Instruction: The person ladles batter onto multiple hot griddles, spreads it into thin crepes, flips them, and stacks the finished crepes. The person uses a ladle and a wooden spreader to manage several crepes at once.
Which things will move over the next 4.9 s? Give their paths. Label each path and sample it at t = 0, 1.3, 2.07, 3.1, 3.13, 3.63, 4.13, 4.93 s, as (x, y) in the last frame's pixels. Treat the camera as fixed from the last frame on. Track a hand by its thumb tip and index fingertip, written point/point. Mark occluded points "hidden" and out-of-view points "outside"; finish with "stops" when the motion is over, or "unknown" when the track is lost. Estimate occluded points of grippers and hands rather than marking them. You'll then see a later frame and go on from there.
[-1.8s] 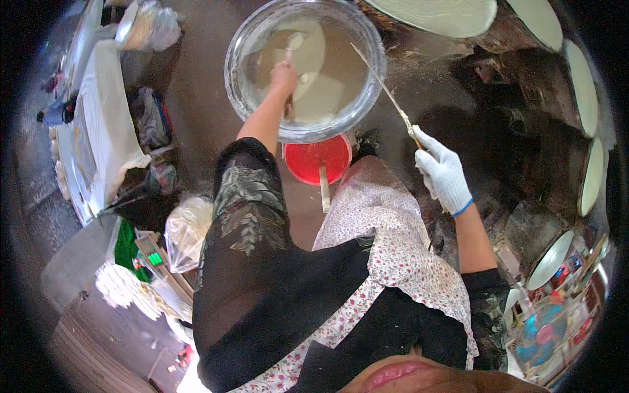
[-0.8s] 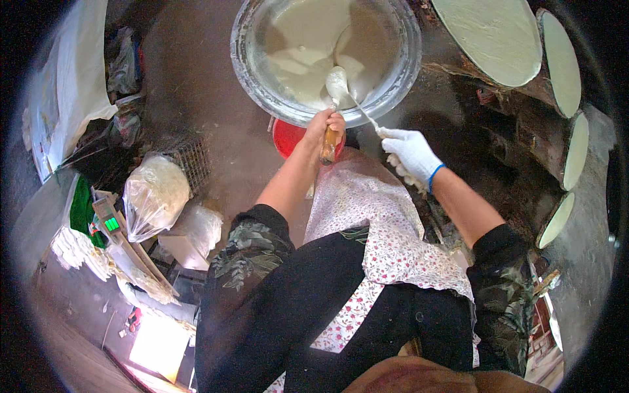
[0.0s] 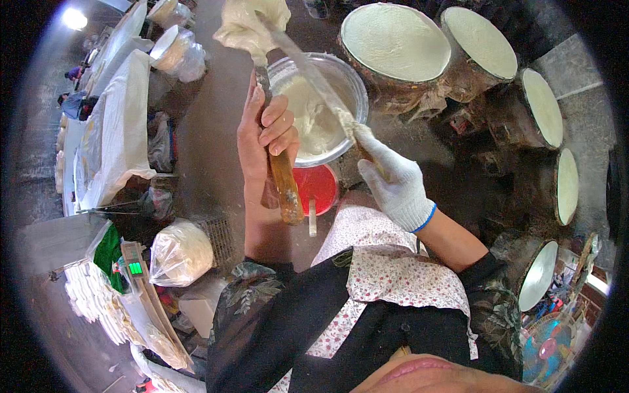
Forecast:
metal ladle with wooden handle: (263, 84) (562, 200) (535, 292) (554, 255) (554, 254) (557, 248) (559, 243) (554, 245)
long flat spreader with wooden handle: (326, 93) (535, 267) (509, 315) (530, 303) (529, 303) (524, 304) (532, 299) (531, 308)
left hand: (257, 95)/(266, 86) (561, 189)/(562, 190) (533, 292)/(534, 295) (551, 248)/(553, 255) (551, 246)/(553, 254) (553, 241)/(557, 248) (555, 235)/(560, 242) (551, 241)/(554, 245)
right hand: (363, 165)/(363, 131) (508, 280)/(518, 275) (499, 303)/(501, 312) (522, 289)/(521, 297) (522, 291)/(520, 299) (522, 293)/(519, 300) (523, 293)/(520, 300) (528, 298)/(527, 302)

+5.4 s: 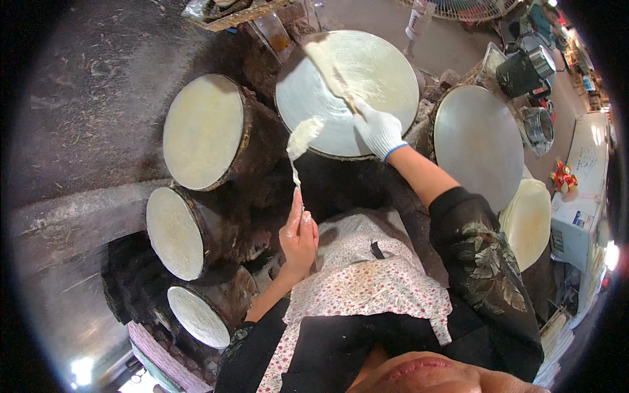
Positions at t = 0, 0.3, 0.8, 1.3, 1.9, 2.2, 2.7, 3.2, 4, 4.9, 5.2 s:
metal ladle with wooden handle: (298, 189) (303, 190) (303, 201) (286, 198) (281, 152) (304, 177) (277, 185) (290, 189) (329, 171) (377, 159) (371, 163)
long flat spreader with wooden handle: (340, 84) (346, 89) (333, 103) (347, 86) (347, 103) (374, 127) (314, 114) (360, 104) (401, 118) (410, 119) (421, 113)
left hand: (306, 215)/(298, 189) (313, 217)/(303, 193) (316, 226)/(304, 204) (301, 217)/(287, 195) (294, 174)/(282, 155) (310, 202)/(301, 179) (304, 211)/(257, 183) (308, 214)/(283, 186) (337, 200)/(322, 168) (385, 191)/(371, 158) (379, 192)/(362, 161)
right hand: (370, 116)/(366, 101) (372, 113)/(364, 100) (377, 124)/(368, 112) (374, 107)/(370, 97) (385, 117)/(376, 106) (424, 147)/(414, 133) (331, 150)/(326, 124) (364, 148)/(368, 125) (399, 160)/(400, 144) (418, 160)/(421, 145) (418, 150)/(420, 138)

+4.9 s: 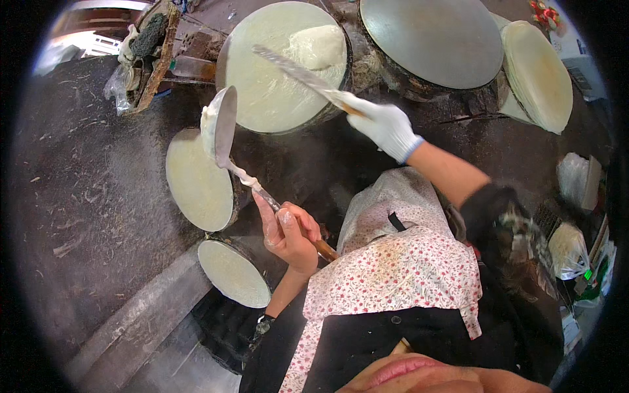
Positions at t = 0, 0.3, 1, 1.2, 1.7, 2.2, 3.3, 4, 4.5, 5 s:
metal ladle with wooden handle: (255, 187) (264, 187) (259, 117) (268, 136) (247, 189) (248, 204) (205, 149) (330, 91) (267, 88) (267, 154)
long flat spreader with wooden handle: (314, 84) (322, 67) (325, 79) (344, 68) (344, 74) (315, 120) (276, 148) (411, 130) (362, 78) (395, 70)
left hand: (284, 211)/(252, 188) (285, 211)/(258, 188) (263, 125)/(255, 108) (272, 140)/(267, 123) (243, 194)/(244, 219) (242, 208)/(240, 227) (196, 152)/(190, 170) (334, 92)/(332, 75) (277, 93)/(268, 79) (275, 183)/(267, 156)
right hand: (356, 118)/(349, 99) (347, 109)/(344, 93) (364, 106)/(359, 89) (367, 100)/(367, 84) (367, 117)/(362, 99) (351, 151)/(337, 129) (314, 155)/(294, 143) (409, 159)/(418, 132) (368, 128)/(379, 110) (386, 113)/(396, 96)

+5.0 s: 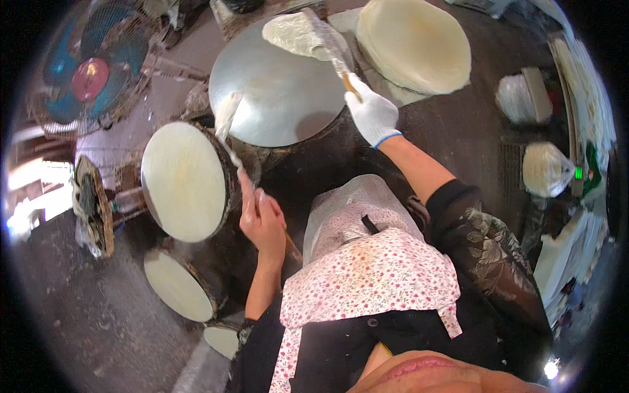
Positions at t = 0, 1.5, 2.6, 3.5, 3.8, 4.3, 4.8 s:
metal ladle with wooden handle: (241, 169) (236, 188) (266, 194) (270, 200) (205, 166) (241, 166) (141, 178)
long flat spreader with wooden handle: (334, 54) (267, 49) (242, 60) (247, 86) (236, 92) (269, 85) (216, 61)
left hand: (260, 194)/(242, 171) (260, 210)/(238, 190) (294, 210)/(268, 198) (291, 210)/(268, 201) (231, 174)/(209, 166) (265, 174)/(244, 166) (166, 185)/(139, 180)
right hand: (338, 94)/(341, 77) (298, 72)/(289, 57) (290, 65)/(275, 56) (290, 70)/(275, 66) (284, 73)/(267, 72) (324, 70)/(305, 64) (263, 84)/(243, 66)

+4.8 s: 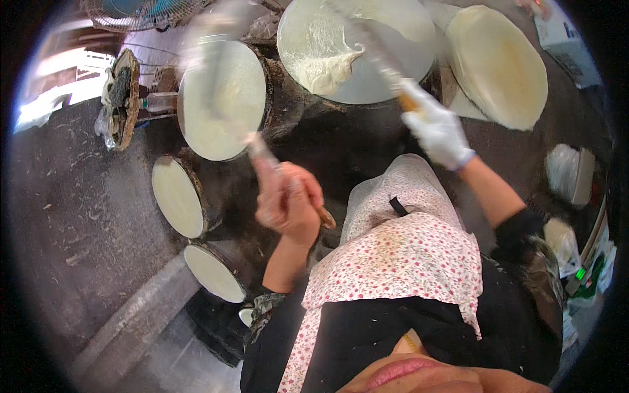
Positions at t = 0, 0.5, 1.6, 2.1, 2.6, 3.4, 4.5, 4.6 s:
metal ladle with wooden handle: (255, 145) (208, 200) (285, 193) (319, 203) (326, 194) (314, 174) (285, 192) (281, 182)
long flat spreader with wooden handle: (381, 59) (350, 70) (372, 89) (393, 64) (388, 80) (376, 53) (395, 50) (401, 43)
left hand: (288, 175)/(251, 146) (231, 218)/(203, 198) (303, 220)/(286, 194) (335, 226)/(316, 203) (347, 219)/(328, 195) (330, 205)/(313, 177) (297, 211)/(284, 186) (295, 207)/(282, 181)
right hand: (410, 119)/(404, 87) (348, 110)/(352, 81) (383, 122)/(379, 97) (404, 99)/(400, 75) (416, 114)/(410, 92) (398, 90)/(395, 73) (405, 78)/(408, 59) (409, 72)/(414, 52)

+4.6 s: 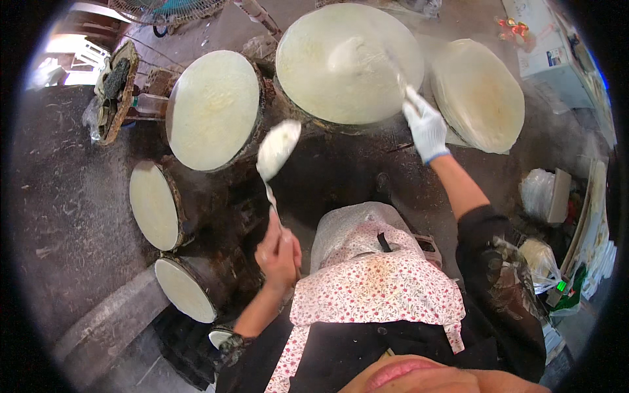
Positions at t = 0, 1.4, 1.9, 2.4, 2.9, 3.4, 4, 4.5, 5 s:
metal ladle with wooden handle: (272, 204) (271, 162) (203, 227) (201, 147) (201, 150) (183, 229) (222, 353) outside (374, 384)
long flat spreader with wooden handle: (398, 76) (379, 103) (334, 119) (237, 121) (239, 120) (242, 137) (215, 108) (242, 344) (259, 273)
left hand: (286, 232)/(274, 204) (261, 152)/(261, 178) (201, 227)/(204, 229) (194, 144)/(194, 136) (196, 147)/(196, 140) (187, 229)/(188, 238) (221, 355)/(221, 353) outside (384, 386)/(383, 392)
right hand: (404, 103)/(409, 85) (393, 130)/(391, 118) (356, 157)/(355, 140) (276, 139)/(268, 122) (284, 129)/(276, 116) (284, 134)/(279, 124) (239, 129)/(227, 107) (251, 332)/(243, 332) (232, 277)/(232, 274)

